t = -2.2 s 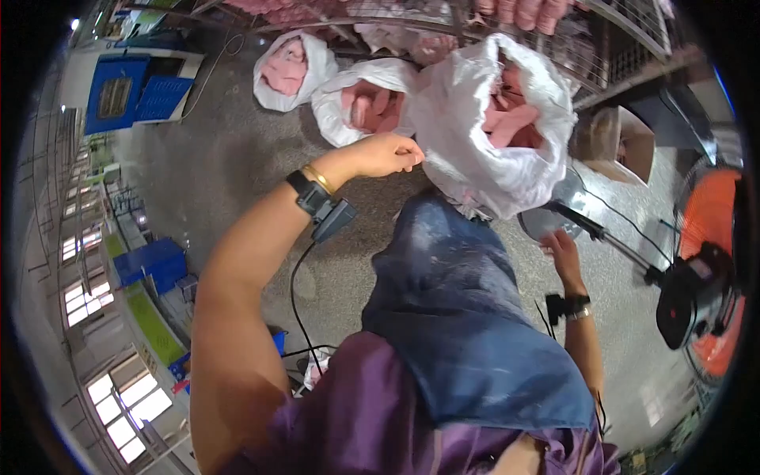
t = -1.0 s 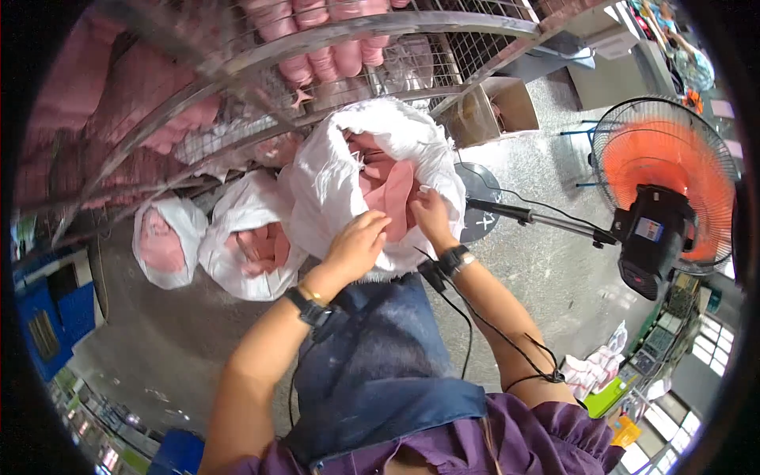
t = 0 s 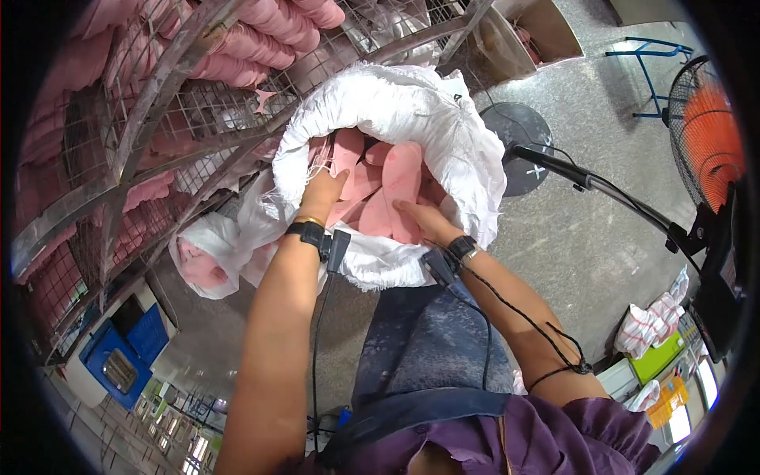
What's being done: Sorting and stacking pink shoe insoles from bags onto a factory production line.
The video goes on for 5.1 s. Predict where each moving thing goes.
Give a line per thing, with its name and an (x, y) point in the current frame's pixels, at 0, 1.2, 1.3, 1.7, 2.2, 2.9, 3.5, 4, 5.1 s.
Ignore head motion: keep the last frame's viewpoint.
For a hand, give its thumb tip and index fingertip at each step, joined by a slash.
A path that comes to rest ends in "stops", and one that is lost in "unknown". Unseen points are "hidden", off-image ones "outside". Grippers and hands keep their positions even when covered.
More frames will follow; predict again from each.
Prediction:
stack of pink insoles: (394, 190) (370, 207) (371, 213) (365, 220) (376, 224) (368, 224) (360, 229) (363, 227) (353, 222)
left hand: (342, 174)/(322, 176) (327, 242)/(332, 227) (331, 243)/(337, 226) (325, 250)/(318, 225) (344, 262)/(335, 232) (343, 255)/(345, 240) (352, 256)/(353, 242) (359, 255)/(357, 240) (365, 254)/(358, 246)
right hand: (391, 204)/(391, 205) (396, 203)/(389, 193) (388, 210)/(380, 200) (384, 227)/(384, 227) (382, 218)/(372, 222) (379, 225)/(379, 218) (397, 205)/(375, 210) (395, 208)/(379, 212) (374, 224)/(375, 211)

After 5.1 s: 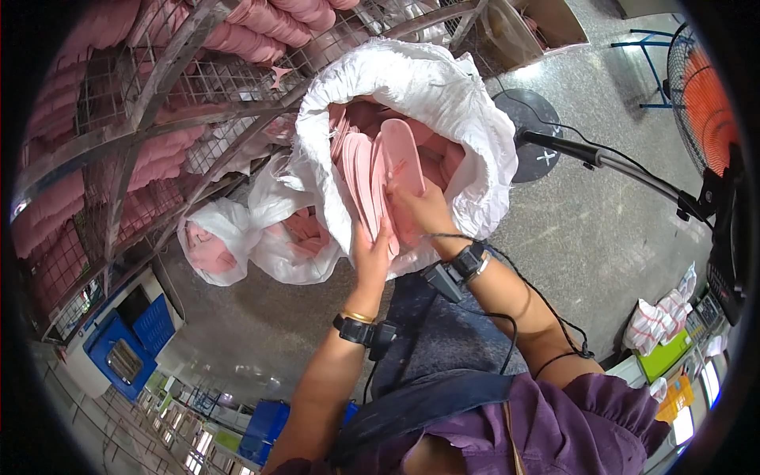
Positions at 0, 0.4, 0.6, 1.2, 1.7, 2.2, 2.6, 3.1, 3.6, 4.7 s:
stack of pink insoles: (374, 188) (370, 198) (370, 205) (374, 207) (372, 211) (423, 189) (421, 214) (426, 216) (426, 216) (431, 271)
bunch of pink insoles: hidden hidden hidden hidden (344, 147) (344, 147) (335, 147) (345, 130) (334, 135) (381, 284)
left hand: (385, 218)/(378, 212) (373, 227)/(374, 210) (357, 223)/(372, 216) (343, 220)/(363, 219) (364, 240)/(376, 225) (362, 182)/(362, 183) (338, 210)/(316, 192) (350, 160)/(339, 130) (341, 155)/(316, 145) (345, 232)/(404, 192)
right hand: (395, 187)/(397, 177) (411, 168)/(409, 149) (398, 200)/(386, 175) (407, 222)/(404, 213) (399, 210)/(402, 175) (416, 185)/(414, 188) (415, 215)/(419, 224) (421, 213)/(426, 220) (421, 215)/(427, 224) (424, 307)/(461, 227)

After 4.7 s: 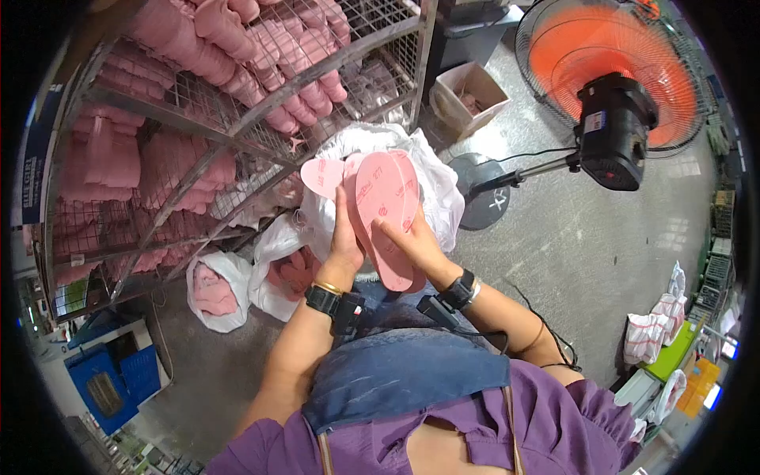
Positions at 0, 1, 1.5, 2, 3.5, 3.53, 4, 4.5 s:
large white woven sack: (386, 190) (386, 190) (386, 190) (386, 190) (376, 191) (375, 192) stops
stack of pink insoles: (382, 216) (335, 260) (358, 274) (352, 266) (356, 218) (355, 217) (345, 231) (357, 233)
single pink insole: (323, 178) (283, 208) (333, 198) (406, 172) hidden hidden hidden hidden
left hand: (337, 191)/(366, 182) (302, 245)/(331, 230) (338, 271)/(352, 250) (335, 251)/(346, 242) (342, 208)/(356, 206) (342, 204)/(354, 201) (337, 217)/(341, 213) (347, 223)/(341, 222)
right hand: (379, 226)/(395, 193) (358, 213)/(346, 211) (385, 198)/(364, 212) (407, 135)/(399, 137) (411, 170)/(417, 171) (412, 159)/(420, 160) (388, 134)/(396, 132) (374, 163)/(374, 147)

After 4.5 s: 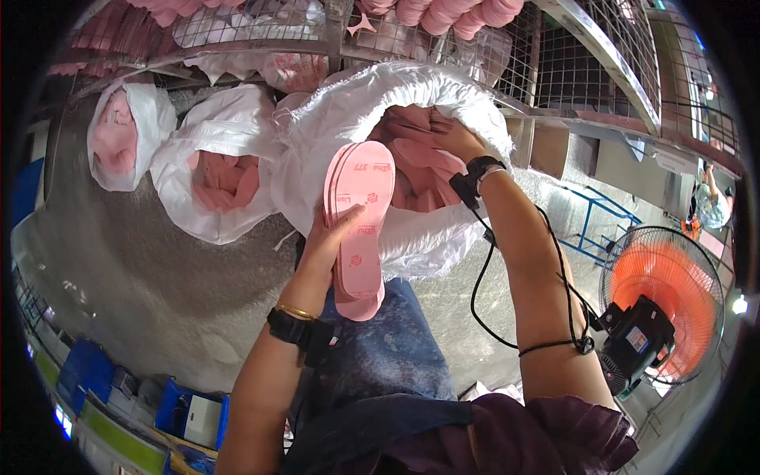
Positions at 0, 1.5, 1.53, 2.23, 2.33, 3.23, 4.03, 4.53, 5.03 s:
stack of pink insoles: (359, 226) (338, 234) (335, 234) (324, 234) (332, 231) (320, 238) (317, 239) (319, 238) (305, 257)
bunch of pink insoles: (422, 160) (393, 201) (385, 207) (378, 215) (378, 215) (368, 216) (379, 218) (369, 216) (381, 226)
left hand: (360, 208)/(342, 187) (313, 212)/(340, 207) (307, 212)/(338, 206) (310, 218)/(321, 219) (318, 215)/(331, 215) (304, 226)/(321, 224) (301, 223)/(319, 224) (298, 221)/(318, 219) (279, 242)/(313, 233)
right hand: (426, 138)/(434, 117) (411, 240)/(399, 220) (404, 247)/(393, 226) (417, 181)/(422, 155) (436, 172)/(436, 154) (373, 214)/(394, 199) (378, 224)/(397, 199) (358, 258)/(388, 216) (368, 249)/(388, 227)

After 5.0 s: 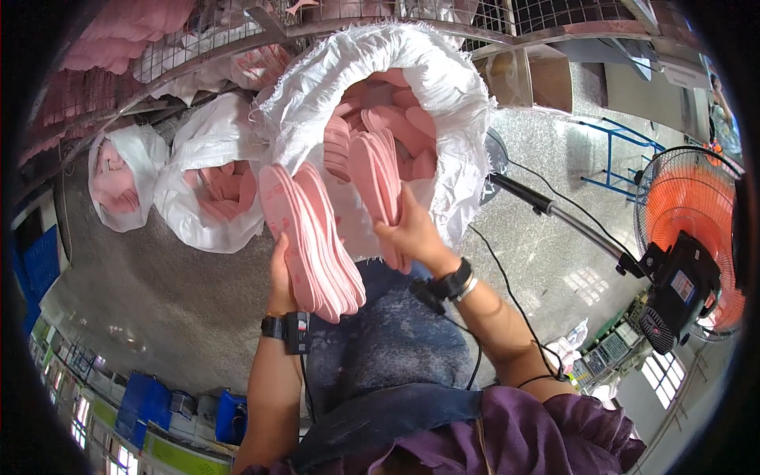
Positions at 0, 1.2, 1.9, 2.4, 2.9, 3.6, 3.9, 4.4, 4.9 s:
stack of pink insoles: (311, 241) (319, 218) (325, 213) (329, 208) (347, 205) (338, 182) stops
bunch of pink insoles: (380, 194) (383, 203) (347, 206) hidden hidden hidden hidden hidden hidden
left hand: (279, 231)/(317, 215) (324, 208)/(297, 202) (293, 208)/(286, 205) (335, 222)/(289, 209) (368, 241)/(302, 202) (351, 202)/(294, 180) (356, 200)/(296, 181) (354, 196)/(295, 179) (356, 203)/(290, 180)
right hand: (376, 221)/(395, 194) (372, 221)/(379, 206) (344, 220)/(348, 198) (339, 228)/(344, 206) (375, 222)/(364, 219) (459, 197)/(467, 183) (477, 200)/(482, 199) (469, 174)/(488, 164) (438, 151)/(454, 124)

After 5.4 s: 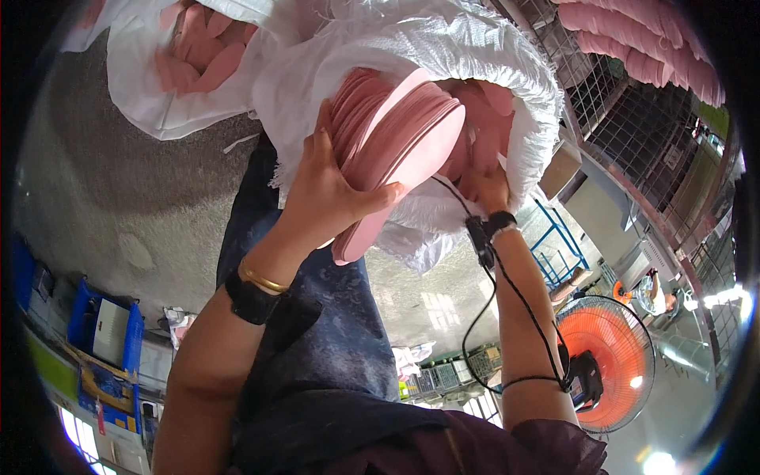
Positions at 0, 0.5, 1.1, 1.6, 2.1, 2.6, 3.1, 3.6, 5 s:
stack of pink insoles: (389, 148) (392, 151) (386, 151) (383, 159) (380, 156) (379, 155) (352, 152) (315, 217) (514, 407)
bunch of pink insoles: (481, 154) (496, 173) (482, 164) (474, 162) (470, 160) (494, 192) (522, 254) (380, 267) (499, 417)
left hand: (394, 195)/(321, 104) (398, 196)/(326, 110) (385, 199)/(318, 106) (380, 211)/(316, 116) (370, 213)/(312, 119) (374, 199)/(316, 112) (337, 181)/(320, 111) (284, 239)/(295, 203) (516, 412)/(520, 401)
right hand: (471, 171)/(490, 161) (484, 185)/(497, 180) (474, 173)/(497, 161) (447, 187)/(495, 175) (454, 183)/(488, 171) (482, 197)/(486, 197) (528, 255)/(517, 235) (396, 262)/(362, 242) (500, 424)/(507, 410)

